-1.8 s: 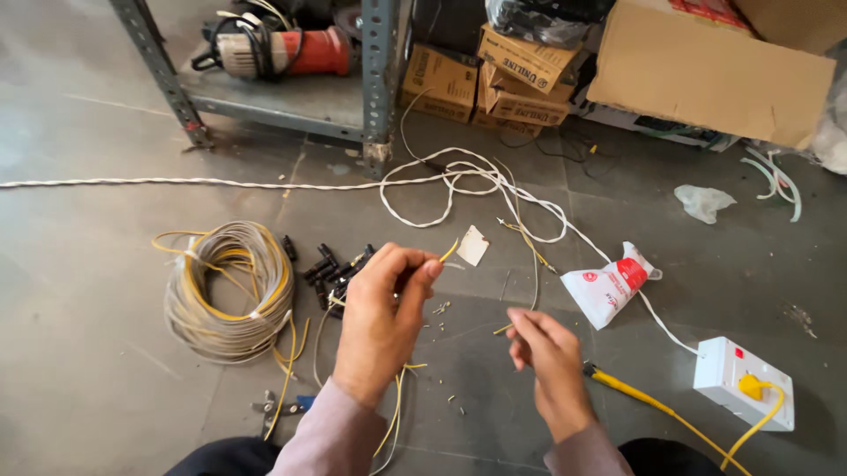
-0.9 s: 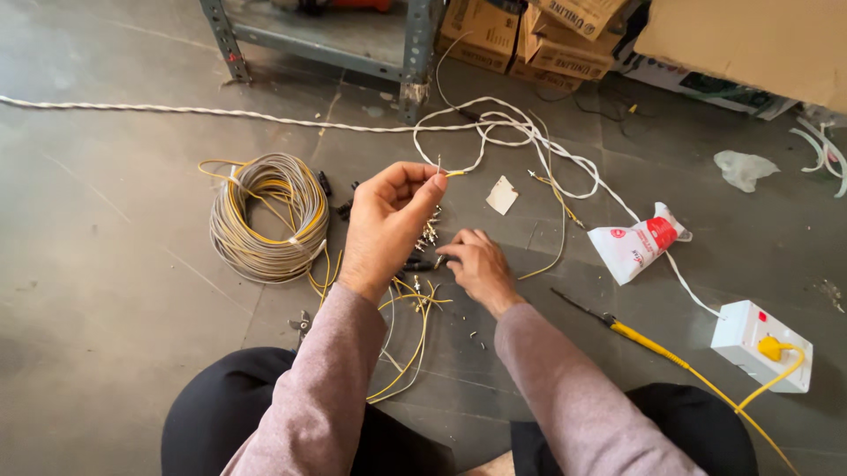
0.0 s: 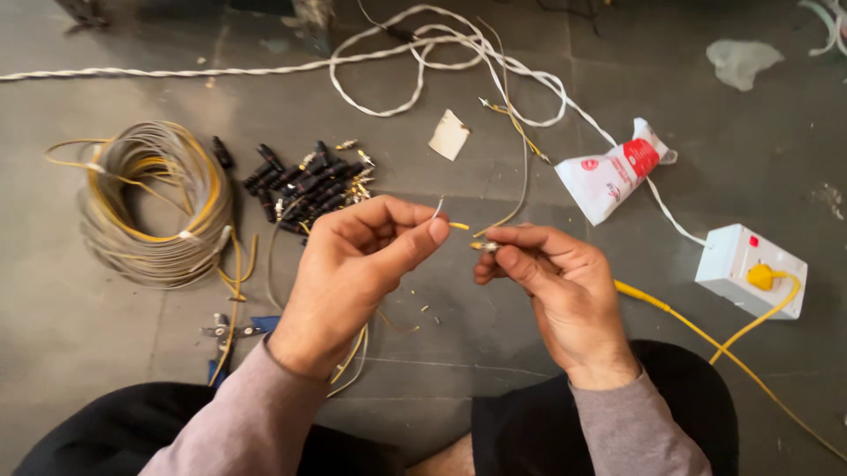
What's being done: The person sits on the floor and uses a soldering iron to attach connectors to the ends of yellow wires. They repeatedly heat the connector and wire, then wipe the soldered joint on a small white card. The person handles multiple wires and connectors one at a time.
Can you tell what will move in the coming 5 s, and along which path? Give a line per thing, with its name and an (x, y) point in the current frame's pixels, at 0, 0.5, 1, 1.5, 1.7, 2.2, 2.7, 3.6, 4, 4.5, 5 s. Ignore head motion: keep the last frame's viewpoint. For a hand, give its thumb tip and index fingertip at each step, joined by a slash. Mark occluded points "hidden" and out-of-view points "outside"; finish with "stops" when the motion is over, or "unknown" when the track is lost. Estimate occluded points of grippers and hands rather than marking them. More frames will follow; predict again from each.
yellow soldering iron: (625, 288) (625, 288) (625, 288) (625, 288) (625, 288) (625, 288) (625, 288) (613, 294) (605, 272) (605, 218) (599, 214)
metal RCA connector: (486, 246) (505, 265) (539, 274) (526, 279) (519, 281) (523, 283) (522, 287) (484, 265) (452, 240) (437, 229) (439, 226)
short yellow and grey wire pair: (450, 223) (486, 248) (515, 273) (508, 279) (505, 282) (498, 284) (499, 283) (462, 264) (431, 241) (420, 228) (420, 226)
left hand: (435, 230)/(440, 227) (469, 258)/(471, 241) (502, 289)/(502, 274) (485, 281)/(494, 286) (484, 284)/(483, 295) (480, 284)/(468, 300) (482, 284)/(471, 296) (440, 268)/(431, 278) (414, 245)/(401, 249) (403, 232)/(397, 236) (402, 230)/(398, 234)
right hand: (512, 257)/(495, 240) (520, 276)/(513, 253) (551, 285)/(559, 262) (553, 284)/(543, 264) (547, 288)/(541, 269) (550, 291)/(545, 275) (549, 296)/(549, 279) (667, 288)/(648, 303) (632, 264)/(622, 272) (640, 207)/(614, 219) (633, 200)/(611, 213)

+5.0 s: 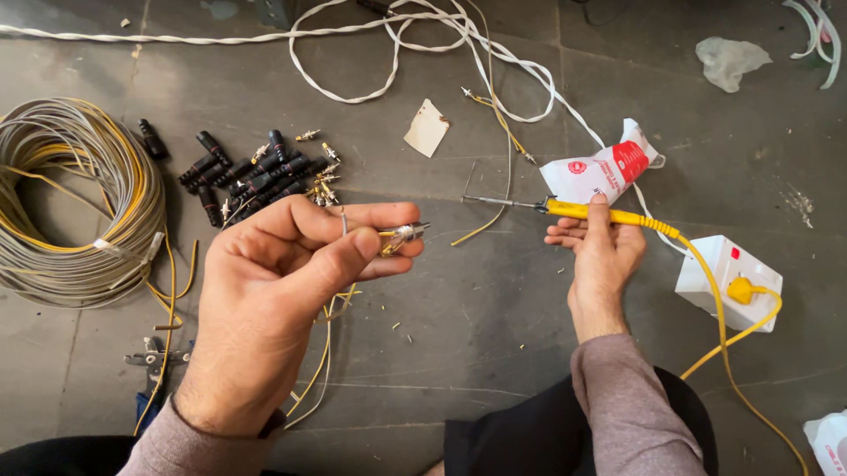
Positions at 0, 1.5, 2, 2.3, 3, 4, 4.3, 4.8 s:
yellow soldering iron: (566, 209) (568, 211) (600, 223) (629, 232) (706, 274) (689, 334) (683, 332) (681, 330)
metal RCA connector: (406, 233) (405, 236) (402, 235) (409, 241) (424, 251) (437, 261) stops
short yellow and grey wire pair: (384, 233) (384, 236) (384, 237) (391, 241) (405, 254) (418, 264) stops
left hand: (362, 238)/(357, 242) (364, 240)/(359, 245) (369, 243)/(362, 245) (379, 252)/(375, 253) (395, 268)/(385, 268) (404, 278)/(388, 279) stops
right hand: (601, 196)/(579, 208) (601, 197)/(584, 210) (633, 211)/(617, 223) (647, 219)/(638, 239) (748, 267)/(710, 277) (693, 350)/(699, 350) (690, 347)/(692, 356) (704, 331)/(695, 357)

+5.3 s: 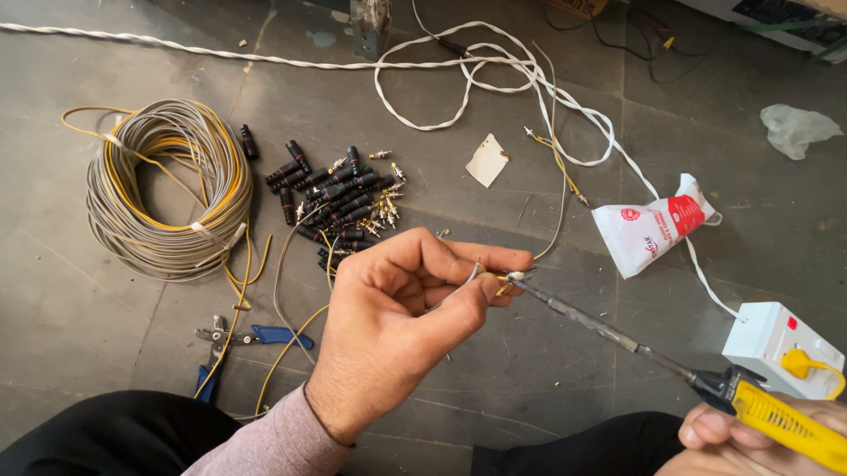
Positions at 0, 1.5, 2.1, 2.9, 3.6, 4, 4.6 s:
yellow soldering iron: (744, 398) (746, 403) (745, 404) (749, 407) (791, 283) (827, 177) (810, 231)
metal RCA connector: (515, 276) (514, 278) (514, 278) (513, 279) (512, 280) (522, 286) (562, 340)
short yellow and grey wire pair: (498, 278) (497, 278) (496, 278) (495, 281) (492, 280) (498, 283) (528, 332)
left hand: (483, 287)/(464, 289) (484, 285)/(465, 292) (482, 285)/(465, 292) (482, 286)/(461, 293) (481, 281)/(460, 292) (480, 281)/(461, 296) (504, 326)/(466, 335)
right hand: (757, 408)/(753, 421) (743, 409)/(755, 418) (747, 413)/(758, 424) (736, 411)/(744, 413) (773, 393)/(745, 385) (805, 419)/(781, 369) (846, 456)/(804, 370)

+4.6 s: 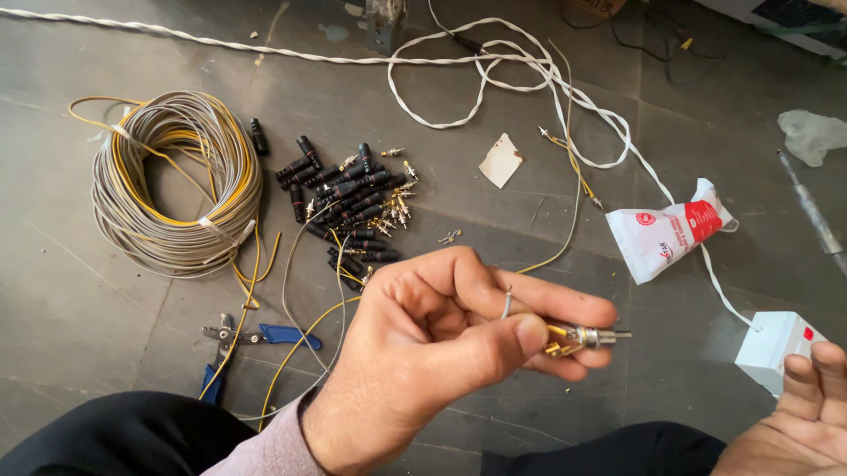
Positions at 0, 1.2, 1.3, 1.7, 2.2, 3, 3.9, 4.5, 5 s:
yellow soldering iron: (826, 235) (843, 302) (845, 303) (834, 324) (836, 323) (793, 311) (805, 305) (756, 307) (657, 280)
metal RCA connector: (586, 338) (602, 348) (601, 343) (574, 298) (574, 295) hidden (615, 360) (629, 388) (601, 353)
short yellow and grey wire pair: (551, 329) (562, 357) (560, 352) (491, 297) (479, 310) (520, 330) (562, 349) (593, 377) (575, 340)
left hand: (525, 323)/(486, 331) (539, 367)/(498, 350) (532, 362)/(490, 350) (529, 301)/(527, 302) (527, 317)/(521, 309) (534, 349)/(516, 347) (539, 338)/(529, 344) (574, 371)/(562, 371) (554, 338)/(548, 347)
right hand: outside/(816, 375) (844, 426)/(830, 378) (839, 418)/(830, 378) (814, 390)/(818, 371) (798, 358)/(801, 333) (799, 321)/(776, 296) (787, 333)/(741, 308) (786, 395)/(680, 348) (602, 375)/(695, 345)

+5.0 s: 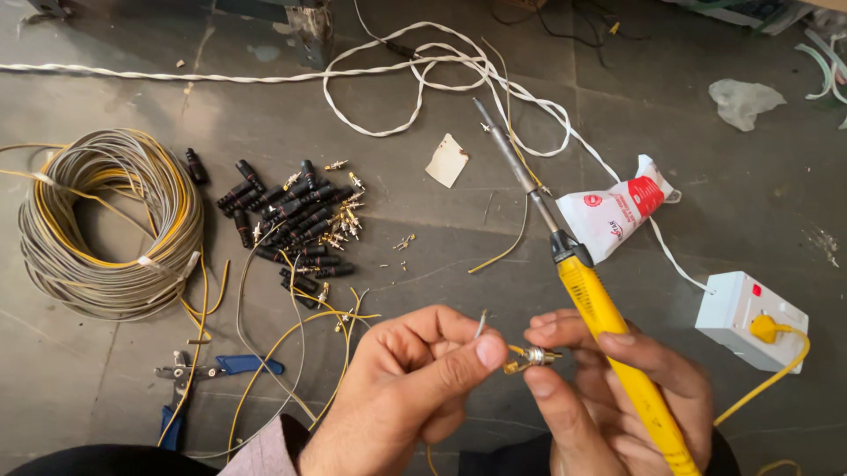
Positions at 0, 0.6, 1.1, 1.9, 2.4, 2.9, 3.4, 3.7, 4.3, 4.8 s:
yellow soldering iron: (580, 278) (600, 271) (612, 276) (608, 278) (591, 275) (564, 266) (544, 270) (565, 264) stops
metal RCA connector: (535, 357) (556, 341) (566, 335) (557, 334) (547, 341) (534, 349) (537, 355) (554, 340) (553, 334) (543, 339)
short yellow and grey wire pair: (510, 348) (516, 334) (517, 338) (518, 333) (513, 345) (501, 361) (502, 365) (513, 342) (515, 352) (505, 344)
left hand: (488, 348)/(486, 358) (498, 345)/(504, 324) (495, 353)/(504, 342) (509, 371)/(505, 352) (501, 388)/(503, 372) (508, 409)/(475, 406) (506, 410)/(475, 406) (507, 369)/(494, 351) (508, 362)/(504, 346) (485, 363)/(487, 353)
right hand: (542, 377)/(617, 339) (566, 352)/(627, 335) (580, 346)/(626, 340) (563, 345)/(619, 342) (556, 352)/(612, 340) (546, 361)/(599, 323) (558, 363)/(592, 314) (572, 354)/(603, 322) (574, 344)/(606, 306) (566, 348)/(599, 313)

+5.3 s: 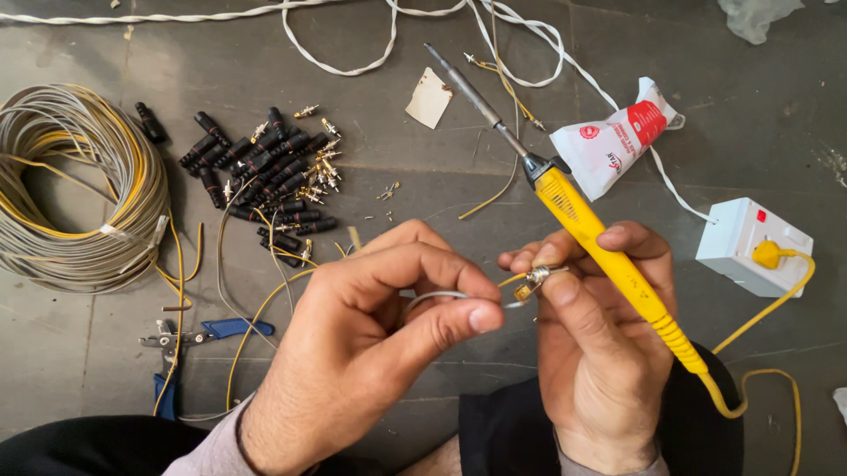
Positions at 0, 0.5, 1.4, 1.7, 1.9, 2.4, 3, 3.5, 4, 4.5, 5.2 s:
yellow soldering iron: (559, 193) (546, 196) (535, 203) (534, 202) (559, 194) (659, 184) (578, 182) stops
metal RCA connector: (537, 276) (520, 283) (519, 294) (522, 297) (525, 301) (493, 277) (413, 190) (418, 191) stops
short yellow and grey wire pair: (457, 295) (493, 293) (485, 306) (487, 311) (491, 316) (459, 296) (376, 216) (381, 217) stops
left hand: (483, 318)/(489, 303) (479, 325)/(484, 319) (479, 344)/(447, 345) (486, 354)/(453, 351) (489, 359)/(461, 357) (462, 333)/(425, 337) (379, 254)/(339, 256) (387, 255)/(352, 259) stops
right hand: (559, 284)/(600, 245) (547, 293)/(590, 250) (549, 303)/(585, 257) (554, 304)/(591, 247) (600, 293)/(610, 253) (718, 207)/(676, 186) (616, 173)/(587, 181) stops

